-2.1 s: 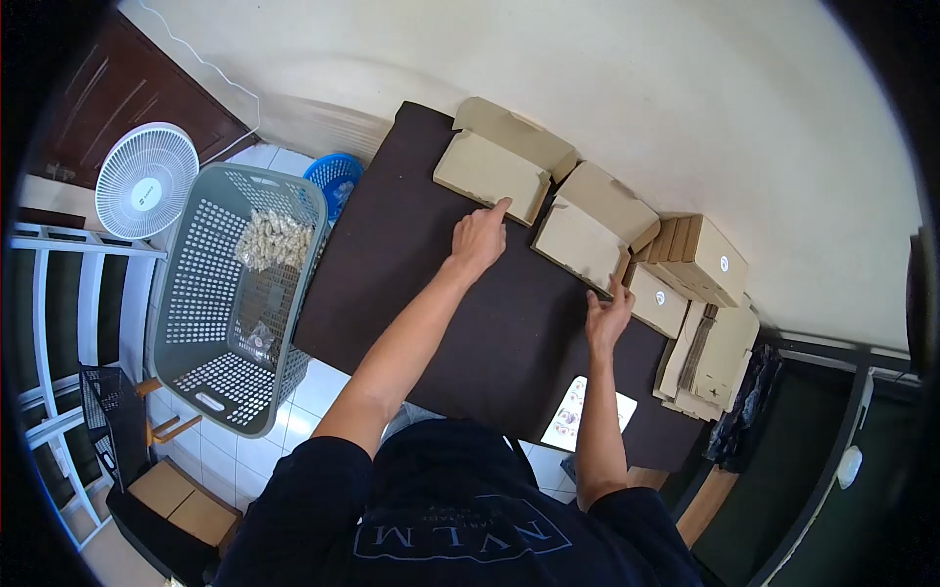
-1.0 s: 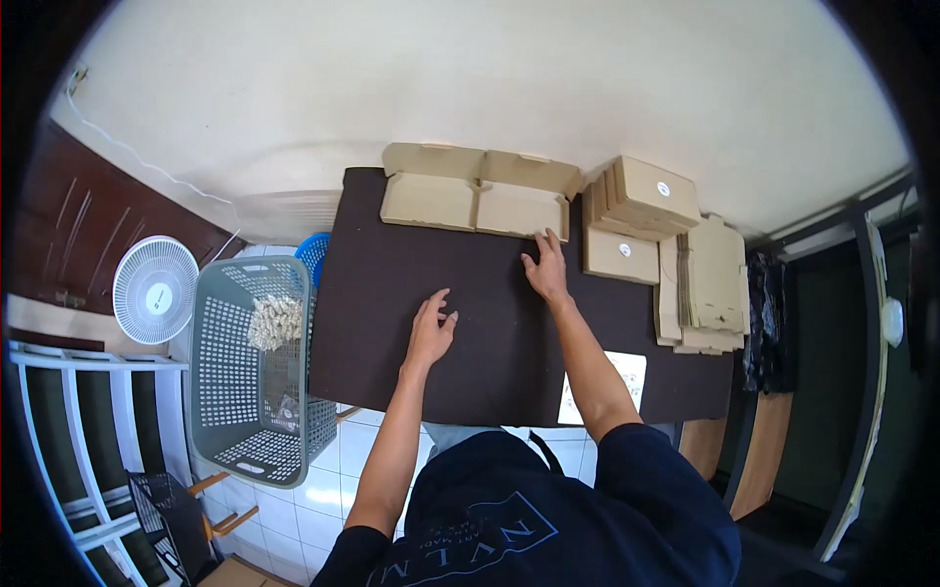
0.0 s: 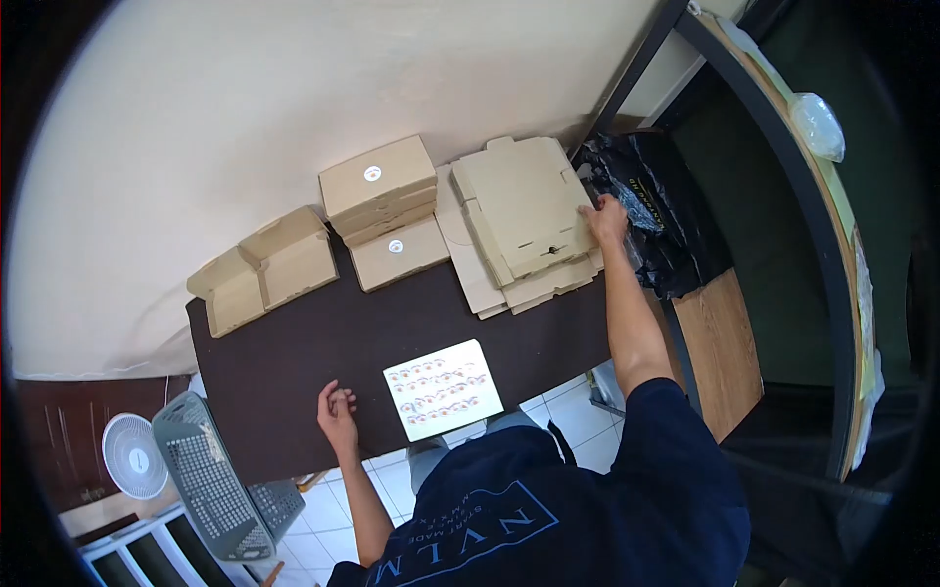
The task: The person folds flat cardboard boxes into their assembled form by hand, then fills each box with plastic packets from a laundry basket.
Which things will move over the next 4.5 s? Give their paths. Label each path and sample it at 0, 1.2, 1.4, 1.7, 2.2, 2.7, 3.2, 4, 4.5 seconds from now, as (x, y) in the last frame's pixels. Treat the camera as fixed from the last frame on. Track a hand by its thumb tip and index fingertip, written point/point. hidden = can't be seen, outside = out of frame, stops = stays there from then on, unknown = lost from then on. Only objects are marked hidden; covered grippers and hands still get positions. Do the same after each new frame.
die-cut cardboard box blank: (524, 205) (495, 212) (353, 329) (296, 428) (284, 414) (272, 415) stops
left hand: (341, 392)/(337, 382) (347, 434)/(350, 420) (296, 479)/(309, 451) (299, 505)/(300, 497) (283, 481)/(281, 477) (308, 468)/(296, 463) (297, 456)/(281, 461) (298, 464)/(273, 460) (297, 471)/(276, 466)
right hand: (587, 207)/(598, 201) (603, 244)/(591, 222) (423, 345)/(412, 329) (324, 424)/(320, 418) (304, 394)/(304, 388) (316, 439)/(302, 431) (312, 429)/(297, 403) (313, 424)/(305, 402) (318, 416)/(306, 384)

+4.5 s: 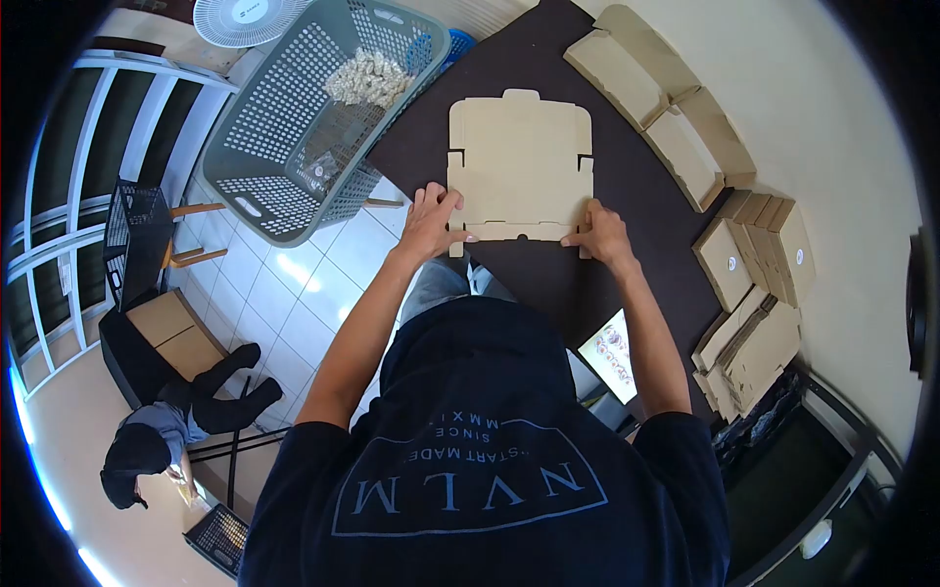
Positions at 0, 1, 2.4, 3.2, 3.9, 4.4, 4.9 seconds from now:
left hand: (470, 241)/(457, 208) (487, 208)/(460, 177) (493, 219)/(478, 190) (567, 198)/(580, 177) (570, 206)/(581, 177) (576, 171)/(575, 143) (546, 209)/(549, 188)
right hand: (566, 246)/(588, 212) (563, 205)/(579, 182) (580, 209)/(599, 204) (572, 214)/(575, 205) (577, 245)/(579, 231) (577, 232)/(588, 227) (559, 217)/(562, 222)

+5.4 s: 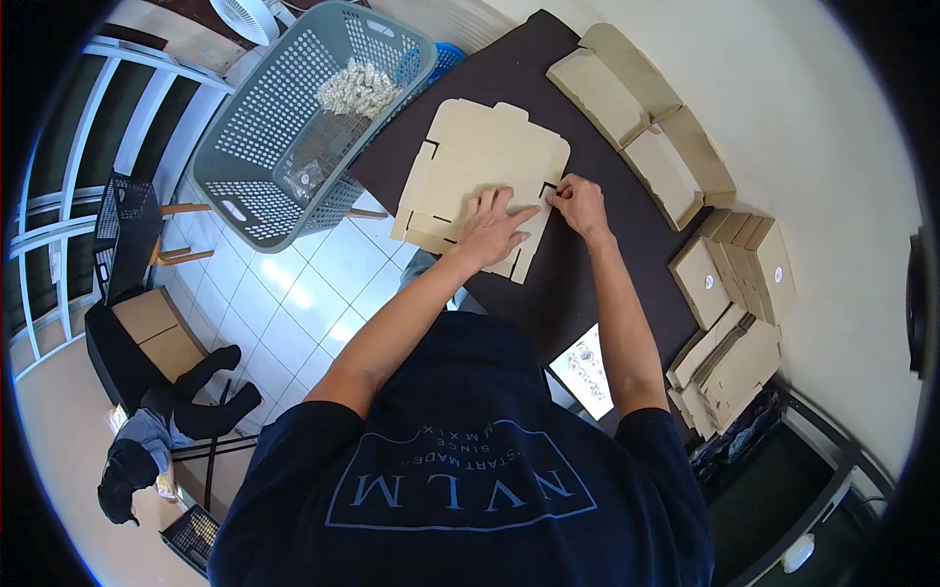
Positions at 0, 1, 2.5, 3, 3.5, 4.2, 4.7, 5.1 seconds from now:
left hand: (525, 236)/(538, 209) (513, 248)/(529, 221) (498, 245)/(514, 226) (369, 232)/(378, 207) (400, 220)/(399, 211) (413, 205)/(385, 190) (422, 186)/(413, 166) (414, 200)/(409, 173)
right hand: (551, 201)/(561, 191) (554, 217)/(543, 206) (535, 239)/(555, 233) (501, 263)/(513, 264) (505, 252)/(512, 251) (503, 243)/(515, 247) (459, 184)/(465, 181) (431, 160)/(433, 145)

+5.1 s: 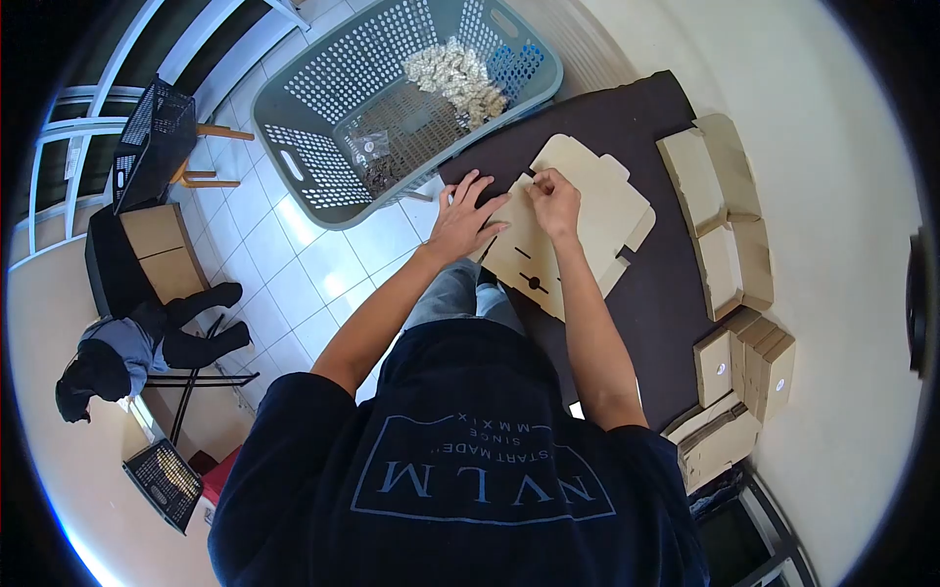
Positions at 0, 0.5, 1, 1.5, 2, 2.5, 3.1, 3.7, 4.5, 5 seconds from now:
die-cut cardboard box blank: (568, 226) (573, 224) (574, 233) (571, 226) (578, 225) (576, 223) (576, 220) (570, 221) (576, 224) (567, 248)
left hand: (505, 228)/(508, 199) (502, 228)/(506, 198) (522, 217)/(522, 195) (546, 178)/(538, 157) (563, 184)/(565, 171) (563, 172)/(578, 155) (545, 152)/(565, 137) (556, 161)/(563, 141) (549, 159)/(539, 137) (529, 189)/(543, 178)
right hand: (530, 191)/(536, 176) (524, 218)/(525, 196) (593, 242)/(590, 236) (632, 242)/(639, 238) (629, 224)/(640, 219) (632, 224)/(640, 214) (642, 225)/(655, 205) (613, 178)/(613, 160) (630, 245)/(635, 248) (657, 259)/(643, 248)

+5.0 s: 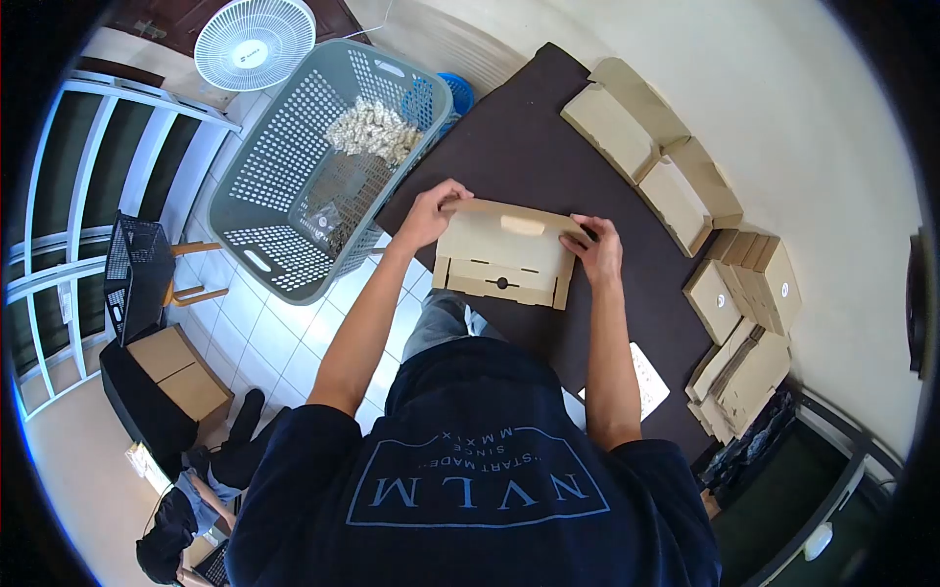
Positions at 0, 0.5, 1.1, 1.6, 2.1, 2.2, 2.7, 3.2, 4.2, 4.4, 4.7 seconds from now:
die-cut cardboard box blank: (508, 247) (508, 255) (509, 255) (509, 258) (510, 256) (510, 254) (511, 251) (509, 254) (525, 232) stops
left hand: (454, 208)/(461, 193) (443, 250)/(472, 230) (510, 258)/(503, 222) (506, 258)/(502, 219) (502, 241)/(502, 206) (502, 235)/(503, 201) (508, 229)/(507, 195) (435, 226)/(431, 209) (442, 274)/(457, 253) (443, 273)/(462, 261) (454, 257)/(461, 253)
right hand: (599, 221)/(583, 216) (507, 243)/(512, 222) (503, 255)/(512, 220) (516, 263)/(531, 226) (522, 253)/(531, 219) (522, 244)/(530, 212) (516, 236)/(530, 203) (551, 241)/(543, 217) (579, 298)/(568, 284) (586, 288)/(577, 277) (597, 277)/(584, 272)

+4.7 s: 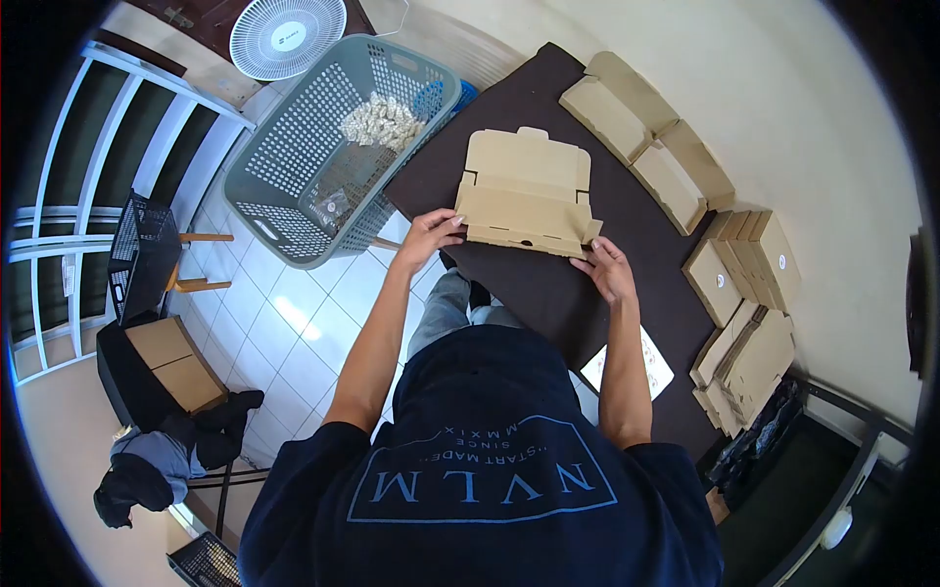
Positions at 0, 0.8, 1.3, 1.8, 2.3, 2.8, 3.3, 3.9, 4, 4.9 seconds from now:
die-cut cardboard box blank: (527, 192) (519, 207) (514, 207) (516, 204) (516, 205) (516, 207) (516, 211) (516, 207) (516, 206) (524, 208)
left hand: (457, 219)/(464, 217) (479, 251)/(477, 247) (475, 255)/(463, 257) (484, 253)/(470, 241) (479, 265)/(479, 259) (486, 253)/(481, 238) (458, 206)/(453, 202) (480, 264)/(481, 261) (479, 263)/(480, 261) (480, 199)/(474, 192)
right hand: (595, 242)/(583, 238) (553, 260)/(556, 257) (534, 271)/(545, 262) (535, 272)/(532, 265) (540, 265)/(533, 263) (548, 230)/(549, 229) (568, 221)/(575, 212) (531, 270)/(532, 267) (535, 269)/(535, 267) (572, 221)/(580, 210)

